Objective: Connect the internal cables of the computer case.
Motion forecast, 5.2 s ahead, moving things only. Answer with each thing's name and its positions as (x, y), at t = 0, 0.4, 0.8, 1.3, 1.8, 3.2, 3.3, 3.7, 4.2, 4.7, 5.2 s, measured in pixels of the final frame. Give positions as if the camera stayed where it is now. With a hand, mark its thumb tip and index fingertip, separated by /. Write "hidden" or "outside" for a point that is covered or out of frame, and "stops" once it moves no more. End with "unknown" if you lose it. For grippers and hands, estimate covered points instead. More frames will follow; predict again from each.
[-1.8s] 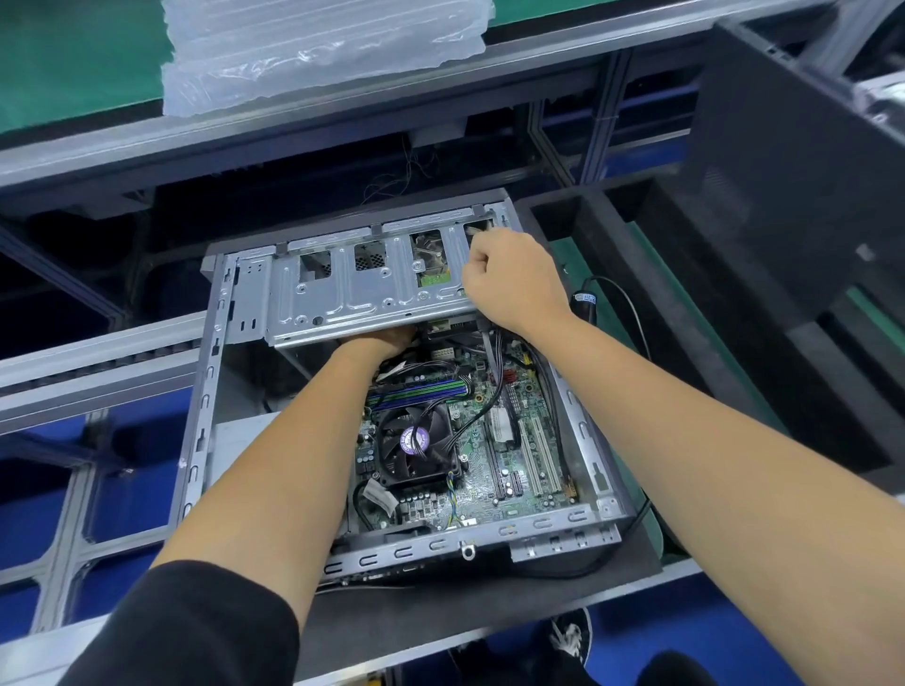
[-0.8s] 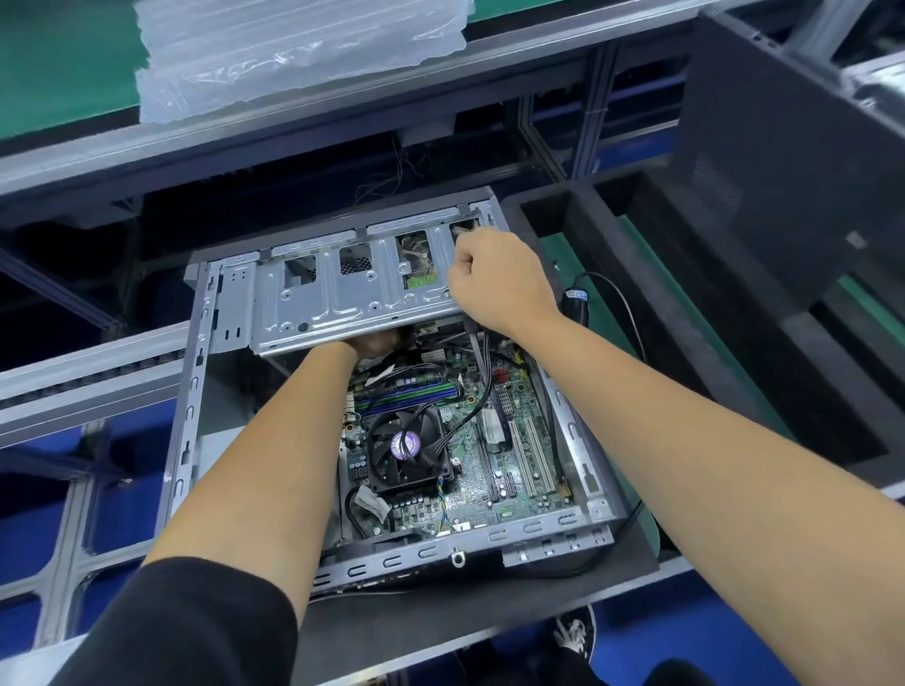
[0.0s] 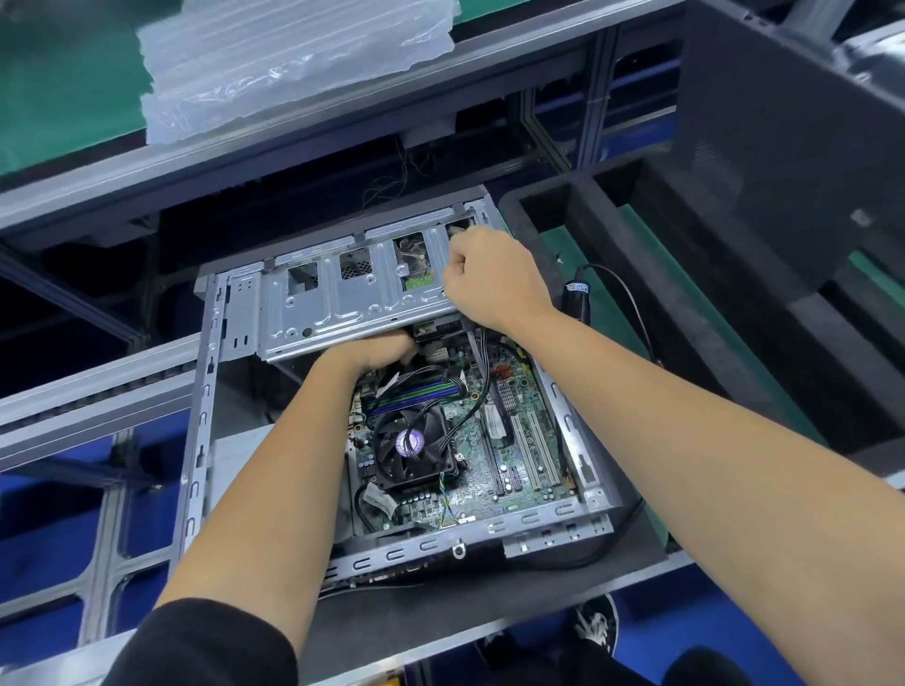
black and yellow power cable bundle: (392, 375) (404, 375) (414, 374) (418, 375) (359, 372) (384, 379) (403, 369) (389, 358) (397, 347) (377, 356) (391, 351)
left hand: (395, 352)/(398, 353) (417, 344)/(403, 350) (424, 350)/(409, 359) (439, 354)/(411, 351) (332, 372)/(333, 380) (361, 388)/(346, 392) (388, 387)/(377, 393) (388, 378)/(365, 377) (377, 385)/(387, 381) (336, 371)/(340, 372) (353, 290)/(375, 296)

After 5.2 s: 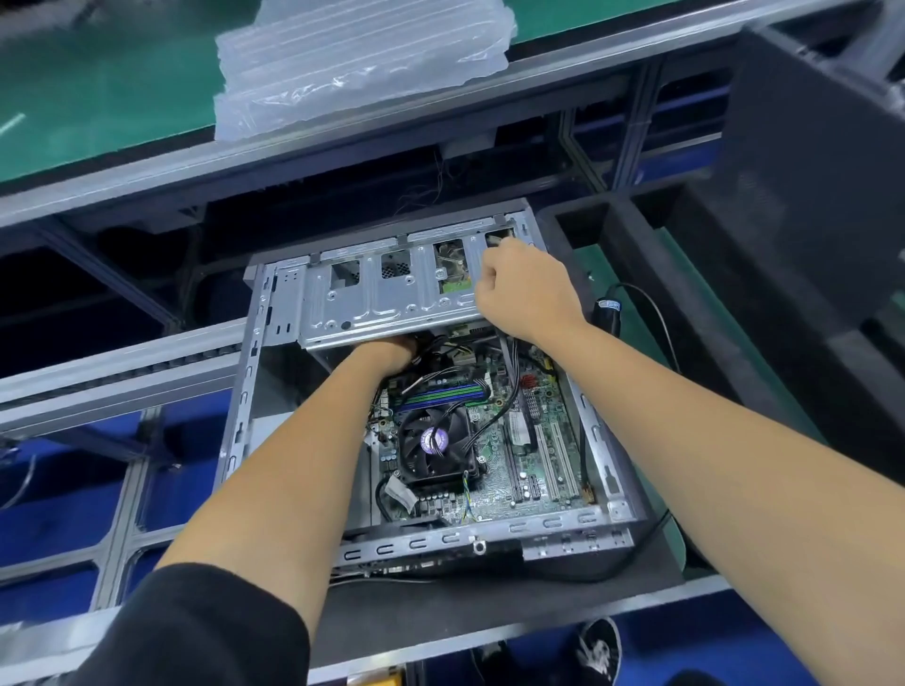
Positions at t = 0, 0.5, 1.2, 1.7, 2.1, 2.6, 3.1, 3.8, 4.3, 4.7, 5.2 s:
black and yellow power cable bundle: (421, 351) (422, 354) (433, 360) (432, 362) (437, 364) (425, 360) (416, 369) (424, 365) (424, 364) (430, 365) (432, 369)
left hand: (392, 289)/(410, 298) (403, 353)/(419, 342) (410, 359)/(422, 343) (415, 348)/(421, 345) (418, 354)/(427, 332) (409, 353)/(417, 348) (417, 352)/(418, 344) (411, 345)/(413, 353) (417, 348)/(417, 336) (411, 349)/(423, 335) (411, 351)/(425, 330)

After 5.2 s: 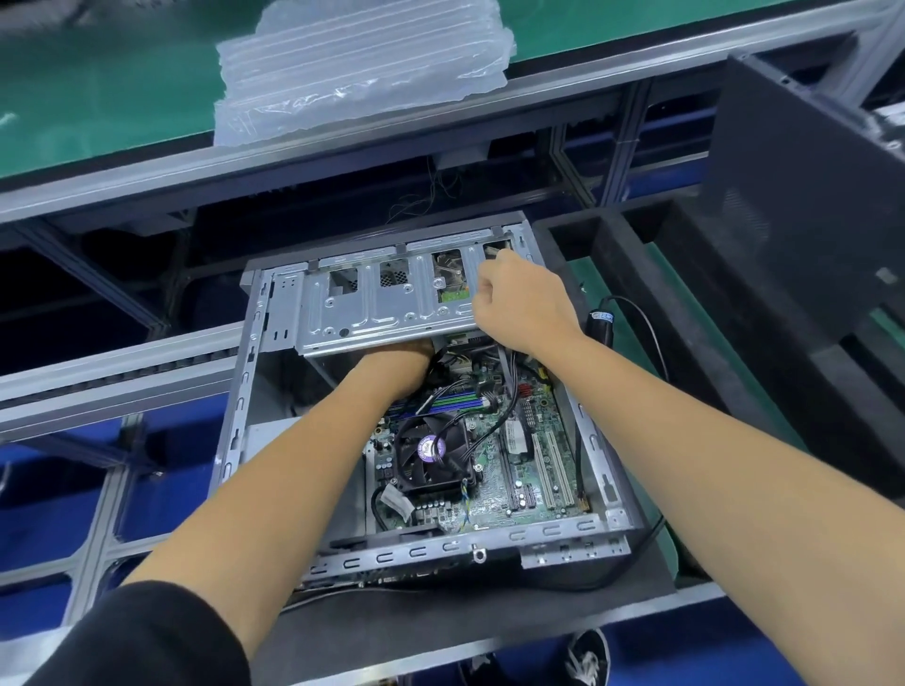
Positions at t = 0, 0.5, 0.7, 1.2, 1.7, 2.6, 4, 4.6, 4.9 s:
black and yellow power cable bundle: (428, 376) (404, 377) (393, 377) stops
thin multicolored fan cable: (465, 506) (465, 506) (465, 506) (454, 479) (459, 469) (502, 509) (487, 524) (495, 520) (497, 519)
left hand: (409, 359)/(422, 338) (464, 427)/(470, 434) (445, 486)/(480, 489) (469, 451)/(449, 449) (501, 453)/(497, 457) (512, 482)/(506, 482) (491, 500)/(478, 493) (491, 478)/(491, 488) (488, 479)/(492, 493)
right hand: (485, 284)/(486, 294) (446, 302)/(444, 315) (425, 349)/(415, 362) (416, 332)/(404, 347) (429, 325)/(418, 340) (450, 307)/(442, 320) stops

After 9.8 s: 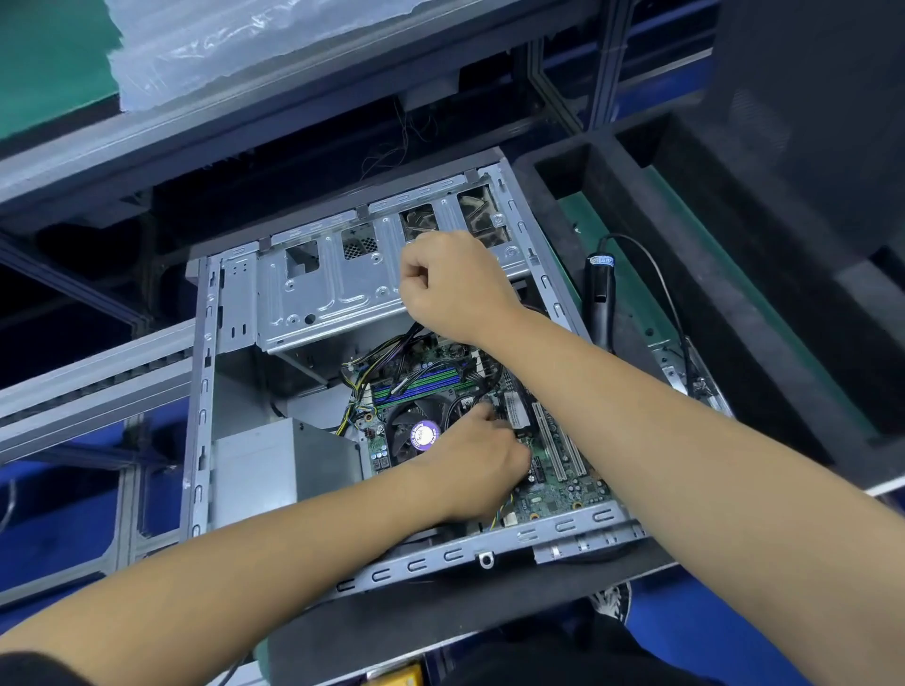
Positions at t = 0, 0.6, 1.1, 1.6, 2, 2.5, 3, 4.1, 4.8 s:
thin multicolored fan cable: (501, 509) (500, 508) (502, 508) (506, 509) (500, 506) (500, 505) (500, 507) (497, 488) (512, 480)
left hand: (492, 462)/(501, 470) (490, 461)/(499, 469) (494, 463)/(497, 472) (499, 458)/(501, 463) (488, 452)/(503, 463) (488, 462)/(496, 472) (487, 461)/(499, 474) (516, 477)/(527, 479) (527, 492)/(535, 482)

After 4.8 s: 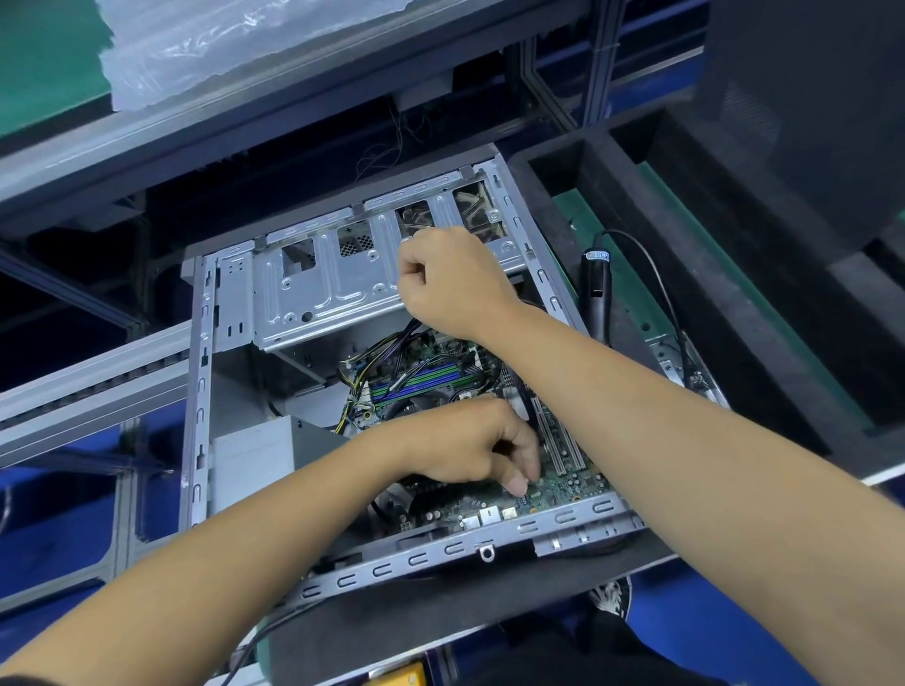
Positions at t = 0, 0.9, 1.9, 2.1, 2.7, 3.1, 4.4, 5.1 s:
thin multicolored fan cable: (512, 474) (524, 497) (509, 496) (511, 486) (497, 511) stops
left hand: (527, 486)/(534, 476) (513, 472)/(514, 486) (498, 451)/(516, 450) (489, 462)/(511, 469) (490, 474)/(491, 471) (499, 464)/(499, 473) (485, 459)/(491, 469) (489, 454)/(497, 467)

